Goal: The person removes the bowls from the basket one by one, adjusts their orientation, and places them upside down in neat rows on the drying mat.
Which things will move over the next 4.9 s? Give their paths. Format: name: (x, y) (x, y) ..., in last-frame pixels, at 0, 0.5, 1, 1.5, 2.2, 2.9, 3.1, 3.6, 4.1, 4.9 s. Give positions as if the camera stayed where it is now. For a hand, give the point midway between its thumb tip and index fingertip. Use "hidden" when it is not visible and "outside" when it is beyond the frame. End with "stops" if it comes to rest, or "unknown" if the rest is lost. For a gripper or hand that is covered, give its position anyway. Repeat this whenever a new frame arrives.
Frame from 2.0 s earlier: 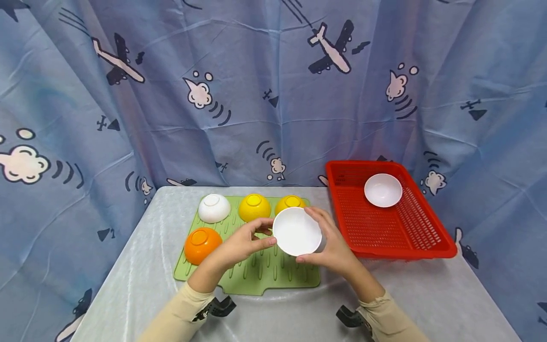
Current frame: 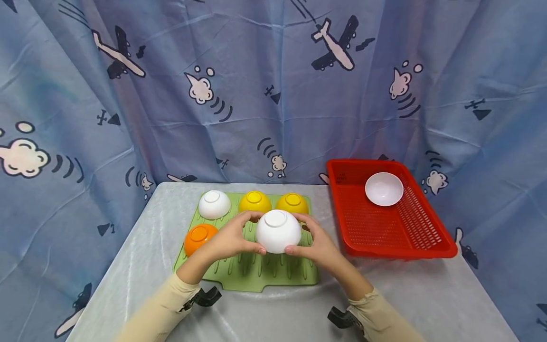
white bowl: (279, 231) (257, 231) (250, 234) (249, 238) (250, 241) stops
left hand: (275, 233) (254, 229) (249, 232) (248, 236) (249, 237) (263, 233) stops
right hand: (296, 231) (276, 231) (267, 235) (266, 238) (267, 241) (267, 241) (267, 241) (310, 201) (370, 178) (392, 188)

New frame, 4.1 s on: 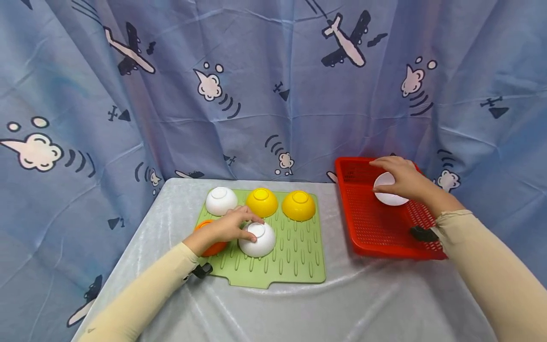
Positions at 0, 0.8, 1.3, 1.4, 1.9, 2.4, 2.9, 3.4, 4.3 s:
white bowl: (391, 190) (390, 188) (387, 188) (387, 187) (385, 183) (381, 180) (355, 189) (325, 206) (298, 230)
left hand: (270, 231) (270, 232) (269, 231) (269, 231) (269, 231) (269, 231) (268, 232) (268, 231) (287, 228)
right hand: (380, 178) (401, 188) (398, 189) (398, 189) (396, 185) (393, 183) (366, 191) (336, 207) (308, 231)

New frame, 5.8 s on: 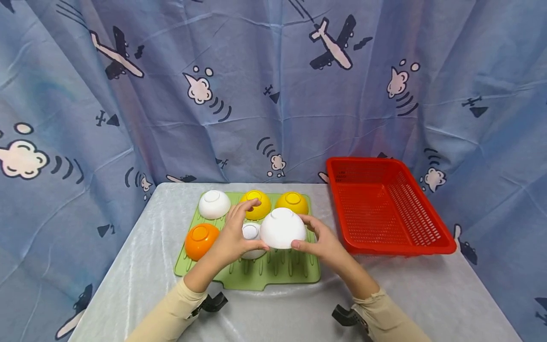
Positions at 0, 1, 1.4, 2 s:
white bowl: (283, 229) (292, 229) (291, 233) (291, 238)
left hand: (276, 226) (290, 227) (290, 229) (289, 235)
right hand: (302, 229) (309, 231) (310, 235) (308, 238)

